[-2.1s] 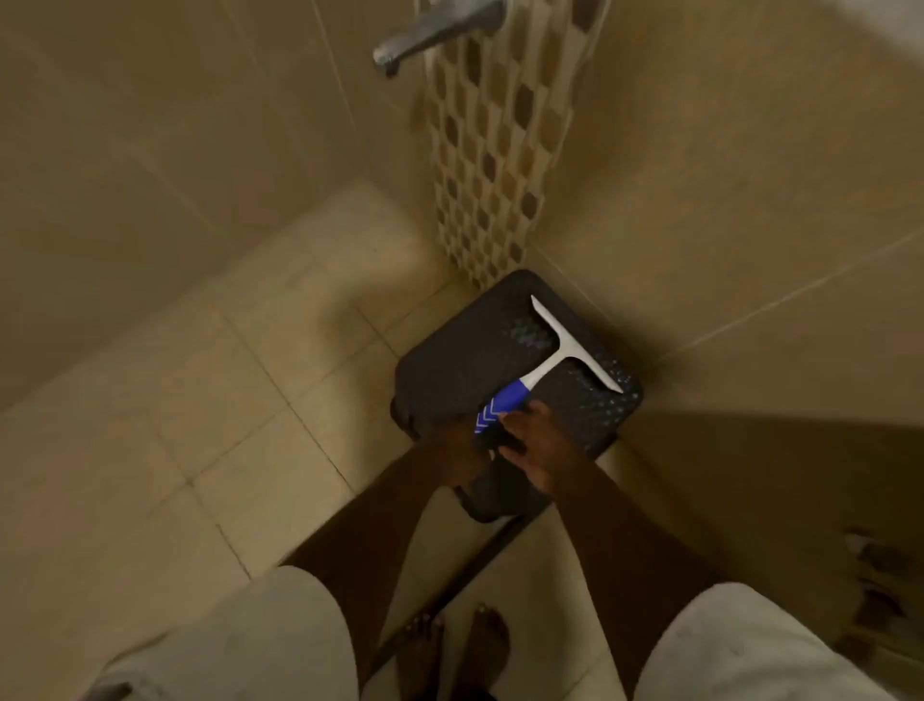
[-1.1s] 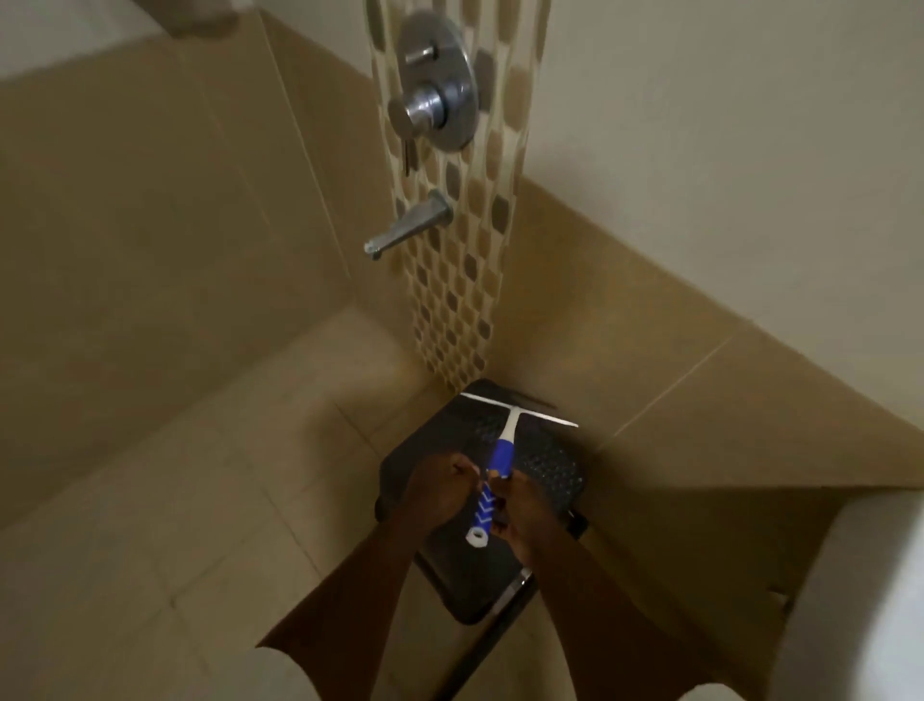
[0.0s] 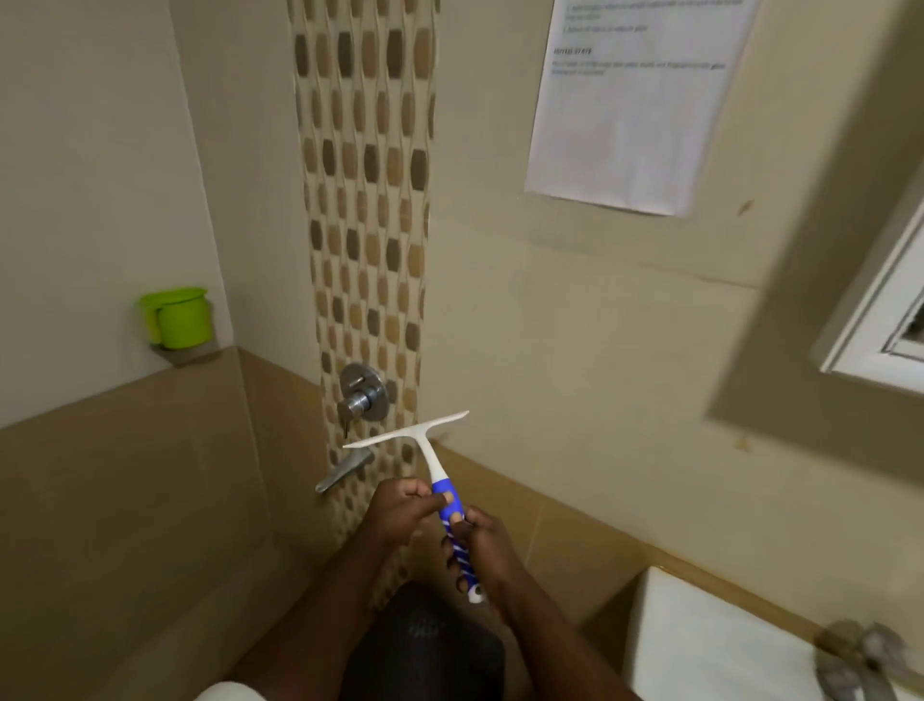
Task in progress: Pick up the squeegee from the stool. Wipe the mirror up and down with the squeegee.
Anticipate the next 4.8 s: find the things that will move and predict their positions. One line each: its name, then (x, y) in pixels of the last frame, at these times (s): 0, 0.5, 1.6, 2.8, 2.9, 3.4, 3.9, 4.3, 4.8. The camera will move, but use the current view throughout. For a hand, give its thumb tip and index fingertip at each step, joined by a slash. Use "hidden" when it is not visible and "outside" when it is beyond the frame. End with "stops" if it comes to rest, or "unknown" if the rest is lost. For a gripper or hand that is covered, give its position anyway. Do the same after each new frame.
white squeegee with blue handle: (439, 474) (517, 359) outside outside outside outside outside outside outside
left hand: (444, 500)/(434, 509) (536, 392)/(523, 402) outside outside outside outside outside outside outside
right hand: (452, 521)/(441, 531) (534, 414)/(523, 437) outside outside outside outside outside outside outside

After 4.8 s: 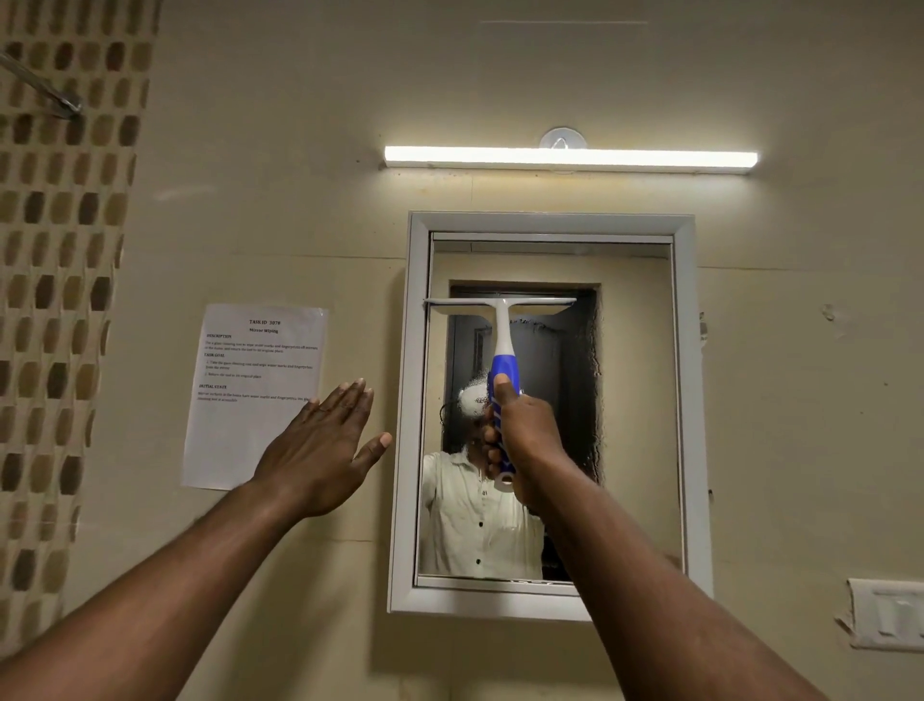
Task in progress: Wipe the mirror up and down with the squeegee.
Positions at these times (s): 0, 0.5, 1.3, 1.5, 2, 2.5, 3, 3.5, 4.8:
white squeegee with blue handle: (504, 351) (499, 407) (499, 548) (498, 592) (496, 693) (533, 502) (571, 287) (578, 283) (614, 599)
left hand: (386, 431)/(367, 377) (370, 455)/(351, 402) (364, 507)/(347, 457) (362, 525)/(346, 473) (355, 573)/(340, 519) (354, 512)/(340, 458) (396, 401)/(379, 351) (405, 411)/(390, 362) (397, 549)/(384, 495)
right hand: (500, 379)/(485, 411) (493, 438)/(479, 468) (492, 584)/(482, 634) (489, 633)/(478, 685) outside (527, 540)/(506, 585) (570, 313)/(553, 342) (578, 308)/(562, 340) (614, 641)/(603, 698)

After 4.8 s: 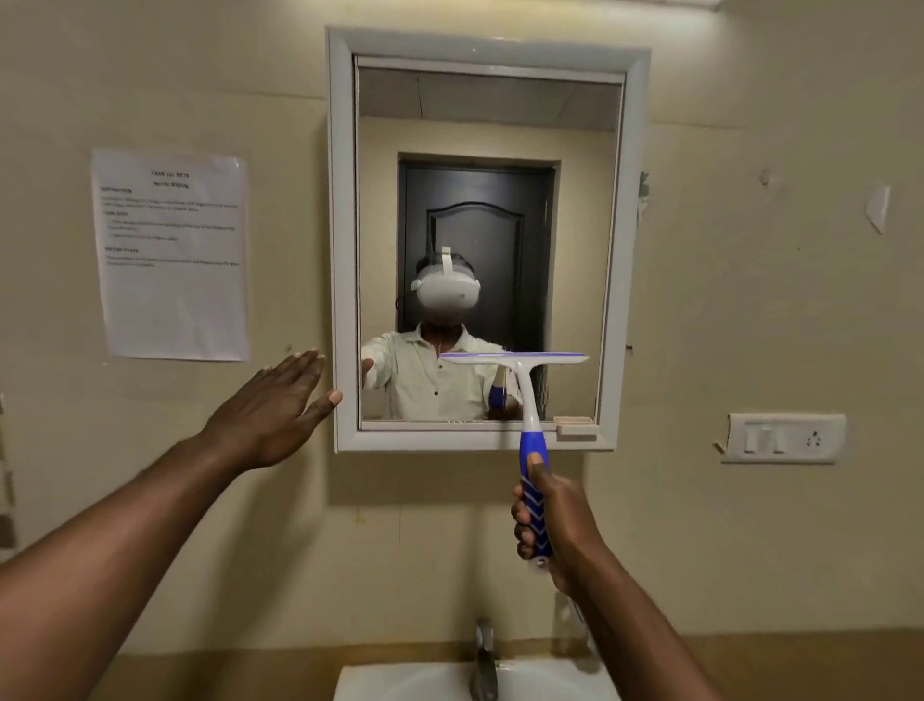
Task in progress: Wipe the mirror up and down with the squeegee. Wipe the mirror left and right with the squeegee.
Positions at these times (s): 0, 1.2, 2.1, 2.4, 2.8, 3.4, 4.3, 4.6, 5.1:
white squeegee with blue handle: (531, 423) (581, 136) (566, 131) (566, 155) (562, 244) (553, 421) (555, 469) (513, 323) (439, 127)
left hand: (335, 394)/(322, 350) (339, 332)/(326, 277) (354, 315)/(344, 262) (362, 337)/(348, 284) (365, 362)/(353, 312) (363, 416)/(353, 372) (363, 436)/(354, 389) (334, 359)/(323, 311) (294, 196)/(275, 147)
right hand: (529, 455)/(515, 495) (585, 166)/(561, 198) (566, 166)/(544, 193) (564, 188)/(542, 220) (559, 277)/(538, 303) (555, 452)/(537, 484) (551, 497)/(554, 526) (521, 374)/(538, 366) (497, 139)/(481, 103)

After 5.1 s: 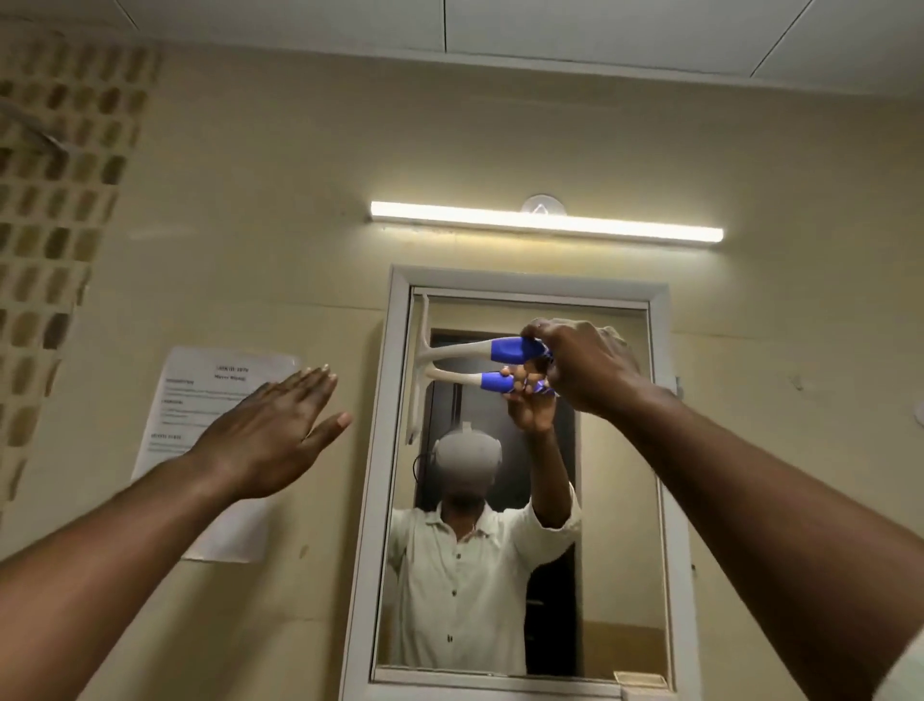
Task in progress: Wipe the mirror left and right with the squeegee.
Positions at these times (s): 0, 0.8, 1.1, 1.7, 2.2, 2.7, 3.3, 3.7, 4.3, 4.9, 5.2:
white squeegee with blue handle: (484, 350) (517, 356) (571, 356) (742, 360) (723, 361) (492, 461) (489, 472) (606, 477) (767, 485) (494, 535) (472, 552)
left hand: (345, 415)/(333, 364) (345, 450)/(336, 396) (367, 462)/(358, 402) (417, 472)/(408, 415) (430, 482)/(439, 439) (343, 511)/(338, 448) (350, 517)/(346, 457) (422, 521)/(411, 461) (516, 530)/(521, 489) (354, 507)/(341, 446) (244, 515)/(276, 482)
right hand: (538, 362)/(523, 332) (575, 361)/(551, 331) (631, 361)/(604, 332) (805, 376)/(777, 345) (793, 370)/(760, 338) (538, 475)/(519, 437) (533, 487)/(517, 446) (666, 494)/(635, 453) (845, 502)/(804, 460) (551, 554)/(527, 511) (521, 575)/(499, 527)

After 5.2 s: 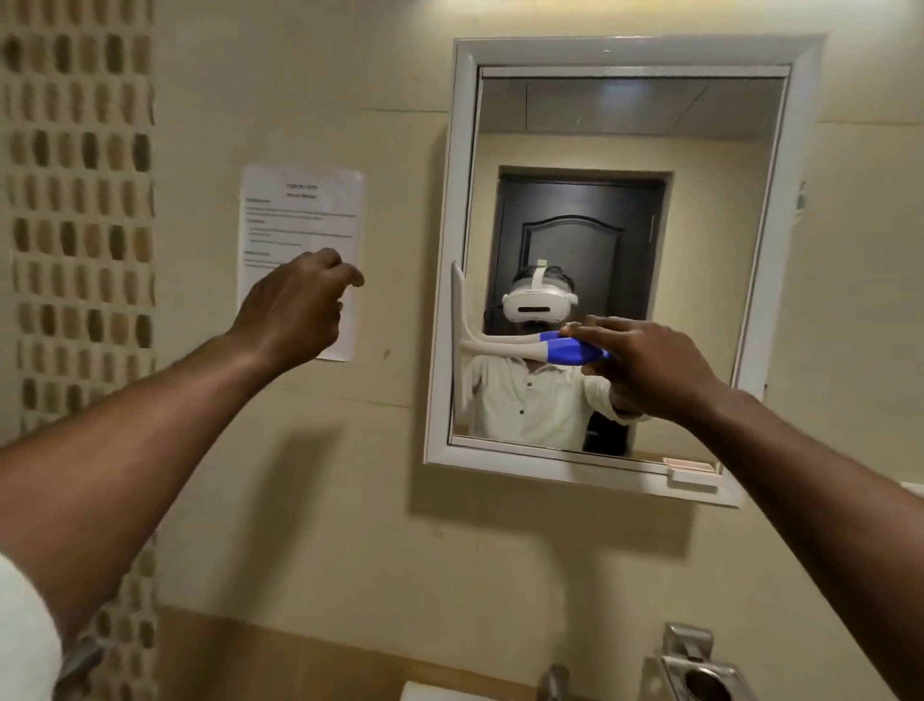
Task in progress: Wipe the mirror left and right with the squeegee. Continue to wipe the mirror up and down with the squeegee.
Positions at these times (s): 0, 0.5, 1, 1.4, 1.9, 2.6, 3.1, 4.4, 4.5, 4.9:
white squeegee with blue handle: (539, 350) (556, 379) (705, 397) (877, 408) (880, 402) (805, 298) (749, 164) (709, 148) (711, 150) (714, 166)
left hand: (332, 301)/(356, 275) (401, 316)/(394, 284) (473, 329)/(467, 291) (603, 344)/(596, 307) (599, 338)/(592, 303) (532, 339)/(529, 306) (520, 292)/(512, 247) (502, 258)/(502, 195) (499, 260)/(501, 201) (503, 279)/(504, 221)
right hand: (585, 370)/(567, 329) (605, 404)/(585, 360) (774, 422)/(743, 376) outside outside (843, 350)/(851, 315) (734, 218)/(758, 202) (675, 198)/(706, 189) (676, 202)/(706, 193) (679, 221)/(709, 206)

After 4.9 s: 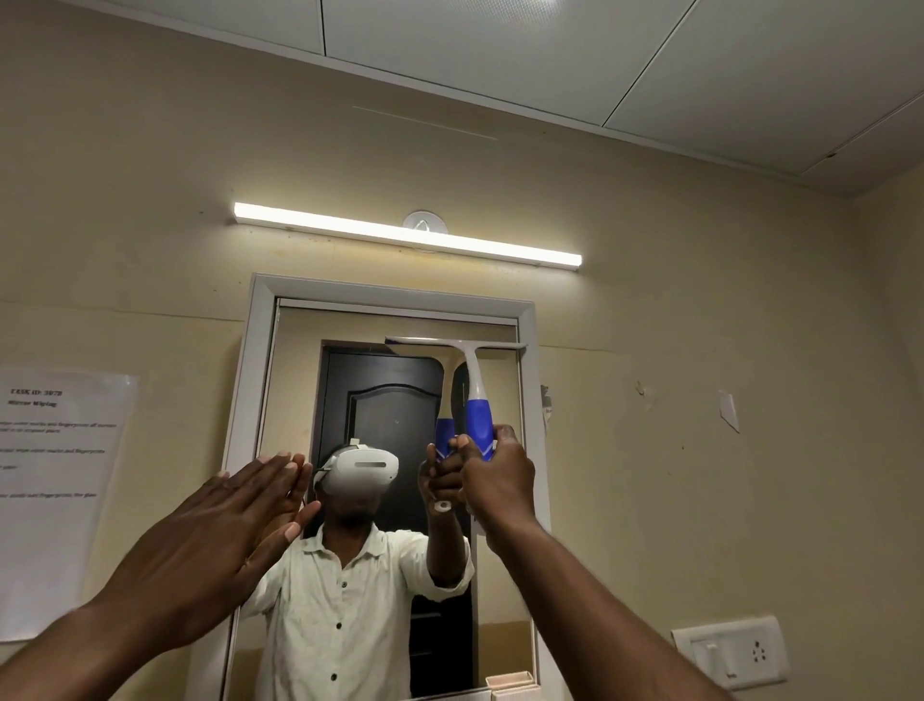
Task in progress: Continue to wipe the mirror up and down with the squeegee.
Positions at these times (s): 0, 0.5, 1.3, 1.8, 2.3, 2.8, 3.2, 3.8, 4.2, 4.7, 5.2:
white squeegee with blue handle: (476, 395) (479, 427) (483, 609) outside outside (418, 389) (400, 362) (394, 358) (394, 418) (383, 582) outside
left hand: (283, 527)/(292, 452) (282, 551)/(286, 463) (266, 600)/(267, 507) (235, 650)/(241, 557) (215, 656)/(224, 561) (233, 541)/(235, 456) (216, 530)/(218, 446) (195, 554)/(195, 471) (206, 576)/(206, 493) (186, 647)/(193, 552) (145, 700)/(158, 596)
right hand: (457, 440)/(480, 423) (464, 472)/(486, 454) (461, 672)/(469, 659) outside outside (400, 429)/(406, 433) (382, 398)/(400, 398) (372, 393)/(394, 392) (375, 463)/(397, 455) (357, 651)/(378, 629) outside

